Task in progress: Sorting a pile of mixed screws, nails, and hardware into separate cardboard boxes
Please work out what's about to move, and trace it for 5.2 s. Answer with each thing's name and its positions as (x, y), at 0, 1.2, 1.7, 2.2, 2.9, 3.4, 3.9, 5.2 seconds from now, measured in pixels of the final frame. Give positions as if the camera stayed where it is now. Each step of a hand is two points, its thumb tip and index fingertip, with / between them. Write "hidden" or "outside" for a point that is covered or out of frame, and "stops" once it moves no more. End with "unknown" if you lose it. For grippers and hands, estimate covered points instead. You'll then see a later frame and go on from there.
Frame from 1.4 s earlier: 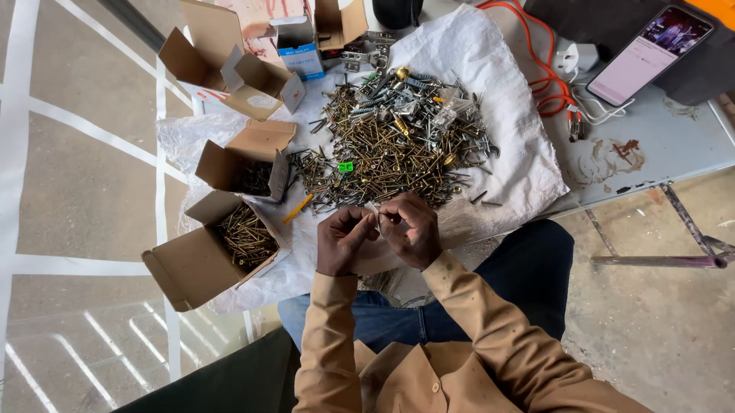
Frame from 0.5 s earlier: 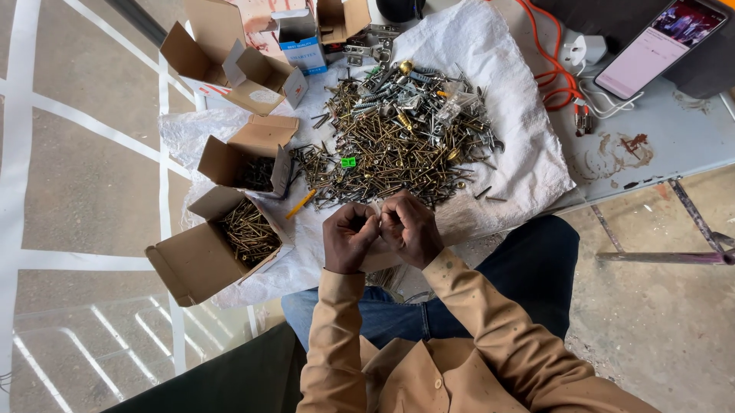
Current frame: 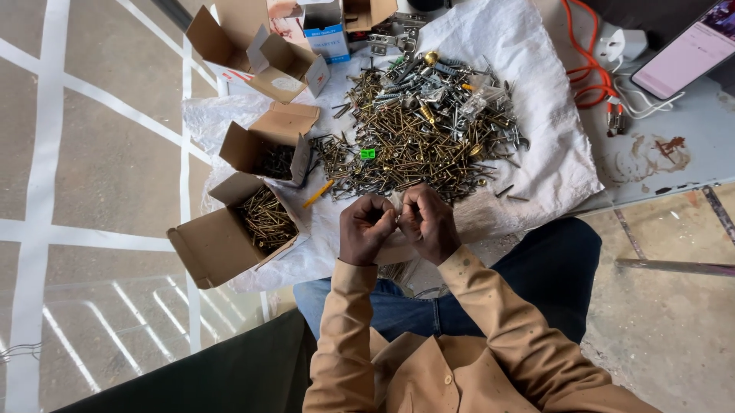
small clear plastic bag: (397, 206) (396, 200) (395, 208) (399, 199) (390, 201) (397, 208) (391, 198) (446, 175)
left hand: (395, 209)/(394, 214) (390, 199)/(392, 196) (385, 198)/(388, 199) (380, 196)/(386, 198) (371, 211)/(375, 205) (391, 219)/(394, 212) (375, 210)/(387, 211) (408, 219)/(408, 206)
right hand: (406, 204)/(406, 211) (402, 196)/(401, 200) (399, 199)/(398, 202) (413, 194)/(409, 203) (411, 200)/(404, 189) (412, 202)/(414, 207) (404, 188)/(410, 194) (479, 168)/(474, 174)

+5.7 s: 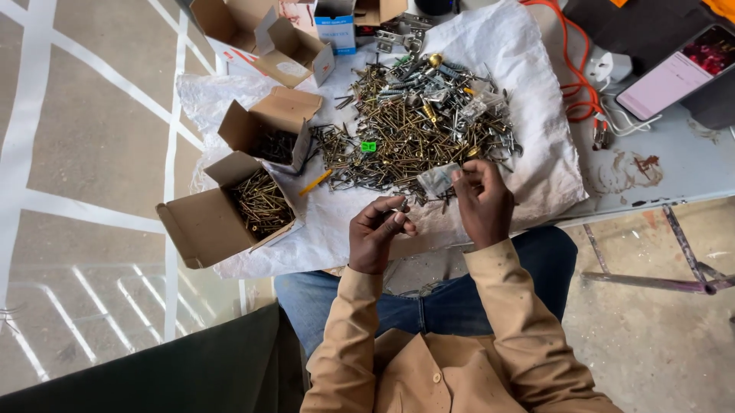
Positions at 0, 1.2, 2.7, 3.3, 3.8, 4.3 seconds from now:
small clear plastic bag: (483, 94) (483, 94) (501, 104) (439, 187) (415, 208) (406, 201)
short metal driver bit: (400, 211) (444, 251) hidden hidden hidden hidden
left hand: (402, 216)/(401, 202) (435, 262)/(422, 248) (391, 211)/(392, 210) (374, 201)/(381, 216) (402, 202)/(406, 218) (412, 202)/(411, 198)
right hand: (457, 169)/(467, 167) (464, 248)/(453, 238) (511, 97)/(505, 94) (449, 162)/(447, 165) (423, 200)/(422, 199) (412, 206)/(406, 198)

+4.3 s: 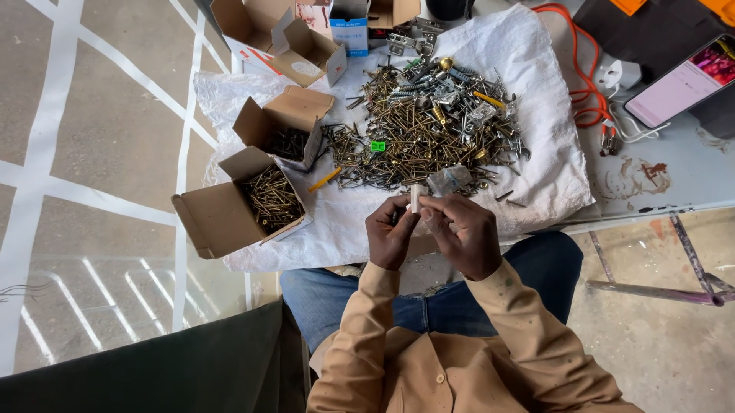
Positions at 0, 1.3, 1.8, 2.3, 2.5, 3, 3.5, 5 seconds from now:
small clear plastic bag: (416, 201) (426, 211) (435, 209) (442, 209) (442, 210) (426, 209) (414, 209) (435, 210)
left hand: (422, 201)/(421, 198) (427, 210)/(425, 212) (439, 215)/(433, 215) (434, 215)/(433, 216) (436, 213)/(434, 213) (418, 205)/(420, 206) (401, 208)/(402, 207) (432, 210)/(431, 209)
right hand: (423, 205)/(417, 197) (432, 206)/(432, 204) (442, 209)/(439, 213) (448, 209)/(448, 211) (443, 207)/(441, 208) (420, 215)/(422, 210) (417, 207)/(428, 212) (446, 209)/(444, 209)

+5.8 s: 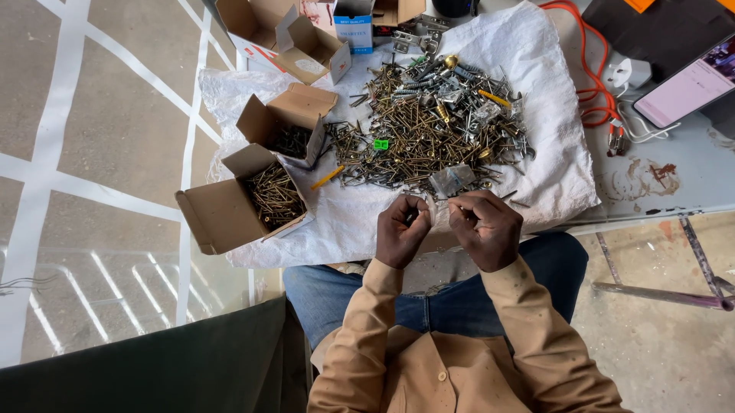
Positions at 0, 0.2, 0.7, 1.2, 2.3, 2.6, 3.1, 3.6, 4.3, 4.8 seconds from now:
small clear plastic bag: (439, 213) (431, 210) (437, 214) (433, 212) (430, 208) (440, 212) (439, 209) (431, 207) (427, 201) (435, 206)
left hand: (426, 212)/(426, 209) (427, 209)/(428, 210) (429, 211)/(429, 210) (435, 209)/(436, 211) (424, 197)/(424, 203) (443, 209)/(442, 206) (438, 205)/(438, 208) (422, 198)/(425, 204) (420, 202)/(419, 206) (436, 201)/(433, 201)
right hand: (452, 201)/(451, 201) (437, 211)/(433, 204) (447, 210)/(446, 213) (438, 210)/(439, 213) (437, 203)/(436, 205) (447, 201)/(445, 207) (447, 204)/(444, 211) (439, 199)/(436, 206) (438, 195)/(433, 204) (443, 196)/(439, 201)

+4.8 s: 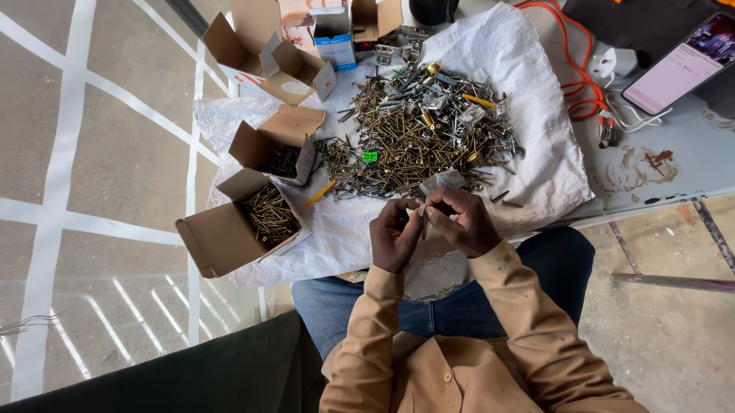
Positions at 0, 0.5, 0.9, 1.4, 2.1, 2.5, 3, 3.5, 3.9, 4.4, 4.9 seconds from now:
small clear plastic bag: (423, 213) (424, 204) (431, 204) (429, 195) (435, 195) (439, 189) (430, 195) (418, 196) (388, 189) stops
short metal driver bit: hidden hidden hidden hidden hidden hidden hidden hidden (455, 210) (440, 232) (445, 254)
left hand: (424, 209)/(421, 209) (424, 207)/(424, 205) (420, 205)/(421, 206) (437, 205)/(424, 190) (433, 216)/(426, 213) (426, 210)/(418, 198) (414, 198)/(418, 207) (406, 192)/(407, 204) (359, 188)/(361, 192) (442, 239)/(437, 223) (441, 263)/(433, 250)
right hand: (428, 203)/(426, 209) (431, 201)/(428, 204) (441, 192)/(439, 193) (446, 192)/(445, 190) (438, 203)/(437, 195) (459, 185)/(455, 182) (449, 199)/(440, 193) (445, 205)/(439, 207) (450, 205)/(449, 203) (447, 239)/(445, 225) (455, 262)/(456, 249)

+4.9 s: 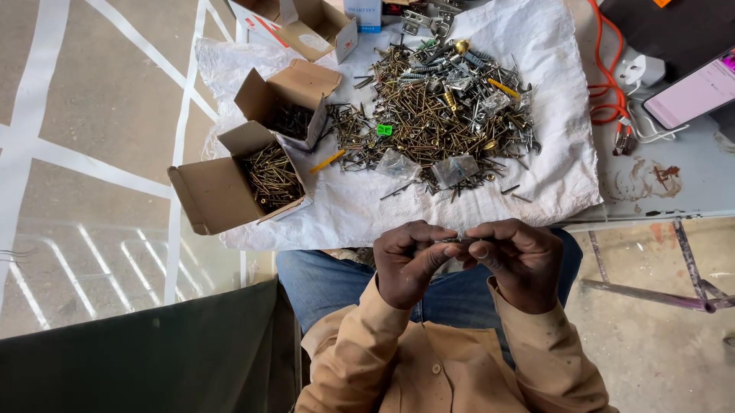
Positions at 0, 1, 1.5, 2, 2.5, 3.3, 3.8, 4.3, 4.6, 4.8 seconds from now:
short metal driver bit: hidden (397, 233) (395, 234) (399, 222) (398, 226) (406, 78) (402, 83) (390, 88) hidden hidden
short metal driver bit: (462, 239) (422, 226) (404, 221) (402, 221) (402, 225) (407, 75) (403, 80) (391, 83) hidden hidden
small screw: hidden hidden hidden hidden hidden hidden hidden (425, 105) (380, 175) (387, 181)
left hand: (459, 247)/(452, 233) (367, 200)/(398, 222) (353, 211)/(410, 202) (345, 219)/(402, 194) (350, 216)/(404, 195) (317, 166)/(351, 188) (317, 166)/(350, 186) (336, 167)/(357, 172) (381, 179)/(378, 170) (388, 184)/(383, 175)
right hand: (470, 247)/(471, 235) (439, 224)/(439, 215) (401, 234)/(409, 227) (407, 235)/(414, 227) (407, 234)/(411, 230) (415, 81)/(413, 75) (418, 77)/(420, 75) (415, 109)/(416, 109) (380, 187)/(379, 184) (390, 186)/(386, 184)

